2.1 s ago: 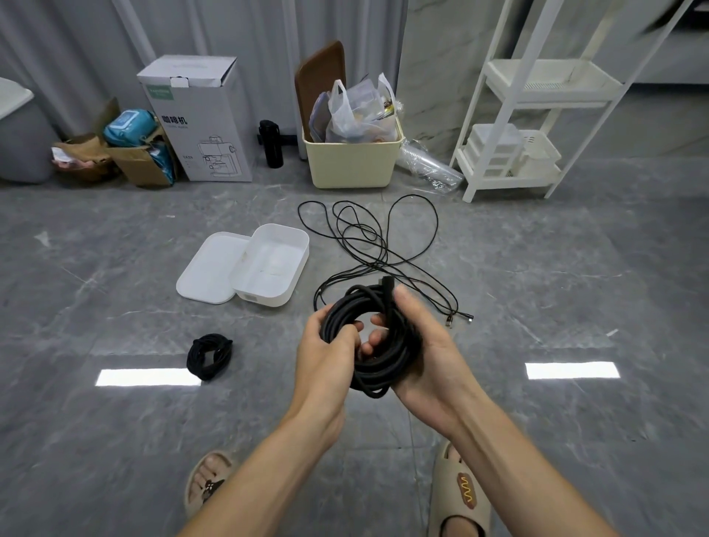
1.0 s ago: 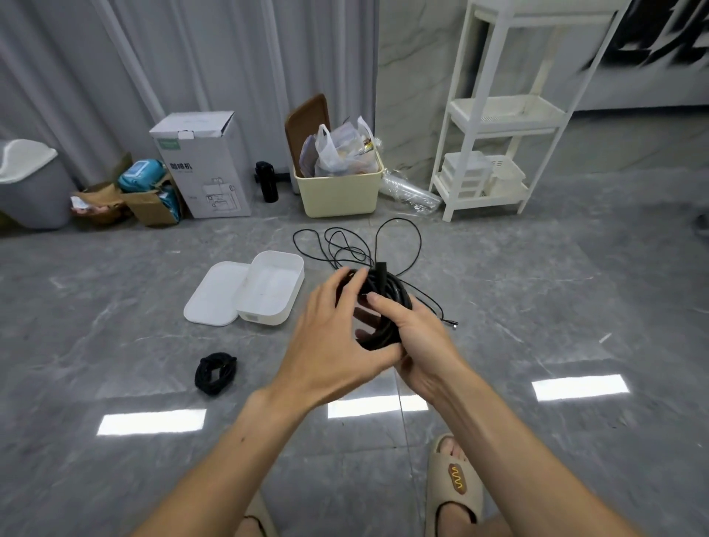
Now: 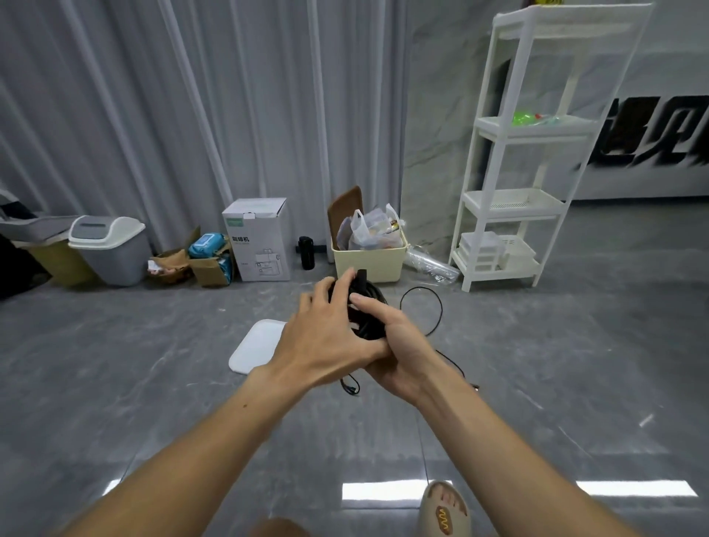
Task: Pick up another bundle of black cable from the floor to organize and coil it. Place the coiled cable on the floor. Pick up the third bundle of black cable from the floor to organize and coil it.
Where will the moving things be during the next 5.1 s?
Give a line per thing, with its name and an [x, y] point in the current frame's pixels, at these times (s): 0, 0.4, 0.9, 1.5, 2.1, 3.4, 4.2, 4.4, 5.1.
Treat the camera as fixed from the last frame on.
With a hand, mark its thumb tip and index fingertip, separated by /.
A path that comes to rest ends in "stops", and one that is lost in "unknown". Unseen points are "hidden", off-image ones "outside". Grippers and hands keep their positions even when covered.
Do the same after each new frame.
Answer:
coiled black cable: [361, 310] [290, 312] [243, 334] [248, 336] [277, 370] [297, 401] stops
coiled black cable: [253, 418] [253, 418] [253, 418] [253, 418] [253, 418] [253, 418] [246, 406] stops
left hand: [390, 339]/[355, 264] [325, 344]/[298, 264] [274, 354]/[248, 295] [273, 354]/[249, 317] [292, 386]/[274, 354] [314, 408]/[293, 386] [249, 423]/[258, 397] [277, 409]/[274, 389] [302, 417]/[300, 395]
right hand: [347, 296]/[330, 295] [283, 302]/[271, 301] [282, 303]/[272, 318] [277, 347]/[288, 320] [309, 366]/[307, 347] [314, 397]/[313, 379] [303, 416]/[303, 394] [305, 414]/[305, 396] [313, 402]/[313, 381]

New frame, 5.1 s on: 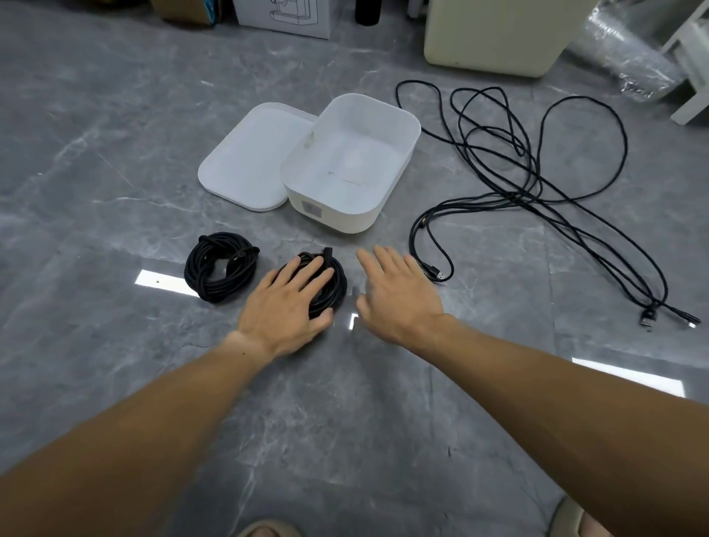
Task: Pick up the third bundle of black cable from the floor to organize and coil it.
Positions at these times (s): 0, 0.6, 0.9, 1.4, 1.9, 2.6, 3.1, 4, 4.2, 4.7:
long black USB cable: [526, 194] [526, 194] [526, 194] [508, 199] [504, 200] [522, 186] [583, 95] hidden hidden hidden
left hand: [331, 306]/[329, 263] [452, 255]/[442, 199] [499, 255]/[462, 206] [445, 239]/[428, 216] [431, 244]/[420, 223] [512, 181]/[523, 172] outside unknown
right hand: [358, 287]/[361, 242] [516, 275]/[524, 230] [560, 280]/[572, 240] [431, 287]/[441, 261] [436, 279]/[439, 268] [495, 231]/[495, 243] outside unknown

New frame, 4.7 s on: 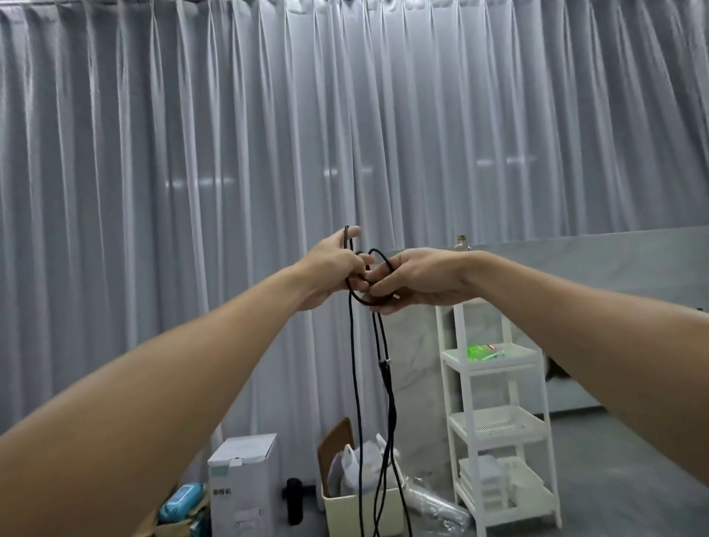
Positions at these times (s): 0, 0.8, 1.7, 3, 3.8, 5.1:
long black USB cable: [374, 360] [372, 331] [401, 313] [374, 340] [345, 516] outside
left hand: [360, 272]/[359, 231] [363, 208]/[375, 204] [374, 242]/[373, 244] [366, 246]/[366, 222] [382, 363]/[397, 361] outside
right hand: [369, 296]/[361, 295] [379, 253]/[372, 259] [394, 189]/[392, 192] [382, 239]/[370, 245] [399, 337]/[385, 347] outside

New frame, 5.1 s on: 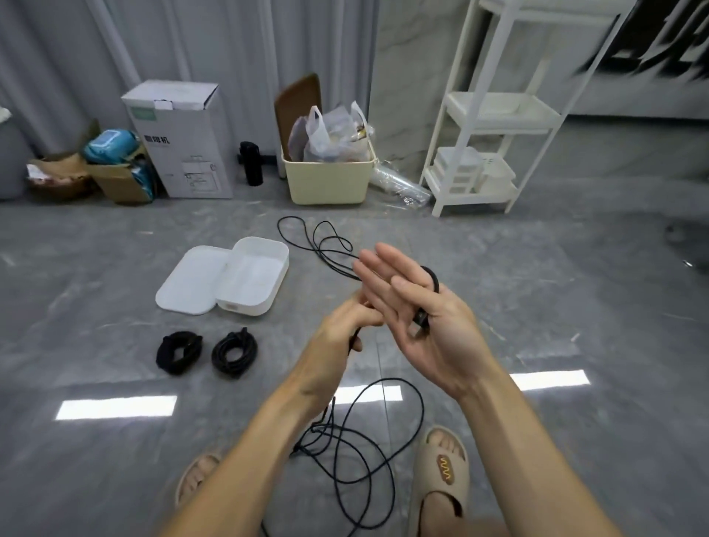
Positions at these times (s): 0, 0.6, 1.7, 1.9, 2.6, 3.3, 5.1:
long black USB cable: [352, 426] [375, 408] [349, 401] [346, 399] [341, 397] [363, 401] [366, 370]
left hand: [385, 311]/[407, 290] [444, 314]/[449, 318] [406, 313]/[396, 330] [397, 313]/[388, 319] [373, 297]/[380, 291] [370, 346]/[409, 338] unknown
right hand: [390, 283]/[371, 253] [425, 258]/[383, 245] [374, 277]/[331, 329] [394, 260]/[333, 329] [355, 346]/[310, 345] [396, 304]/[378, 240] [351, 314]/[322, 256]

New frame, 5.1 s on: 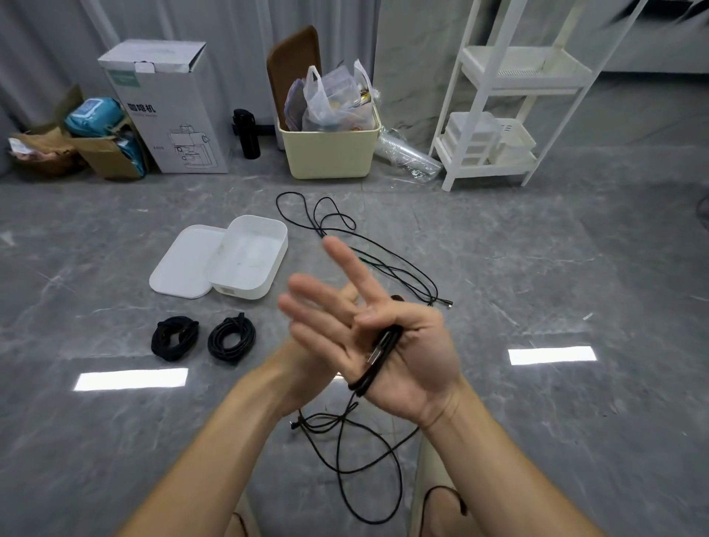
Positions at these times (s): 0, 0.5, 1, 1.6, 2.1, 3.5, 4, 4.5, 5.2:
long black USB cable: [359, 393] [390, 369] [379, 357] [366, 388] [392, 348] [394, 368] [402, 365] [434, 309] [455, 300]
right hand: [341, 323]/[305, 249] [399, 275]/[395, 210] [399, 279]/[372, 234] [303, 343]/[286, 448] [385, 268]/[360, 216] [347, 306]/[329, 398] [377, 279]/[320, 265] [442, 237]/[429, 200] [468, 240]/[484, 215]

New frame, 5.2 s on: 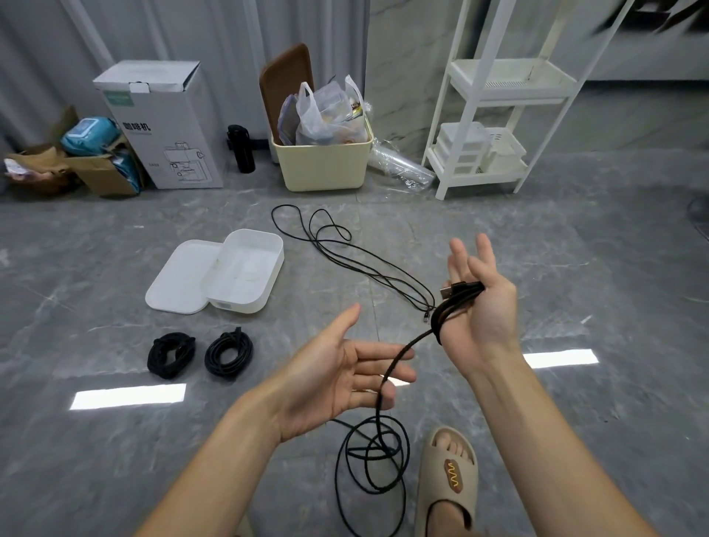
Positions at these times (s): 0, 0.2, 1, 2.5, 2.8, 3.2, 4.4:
long black USB cable: [449, 312] [456, 310] [376, 368] [450, 301] [428, 328] [367, 397] [416, 348]
left hand: [363, 305]/[418, 362] [370, 304]/[417, 355] [341, 271]/[346, 304] [355, 297]/[416, 367] [344, 284]/[394, 360] [325, 265]/[325, 330] [338, 263]/[354, 273]
right hand: [460, 252]/[474, 227] [458, 277]/[462, 231] [351, 289]/[286, 397] [404, 271]/[402, 216] [397, 345]/[374, 352] [306, 350]/[307, 463] [374, 312]/[319, 267]

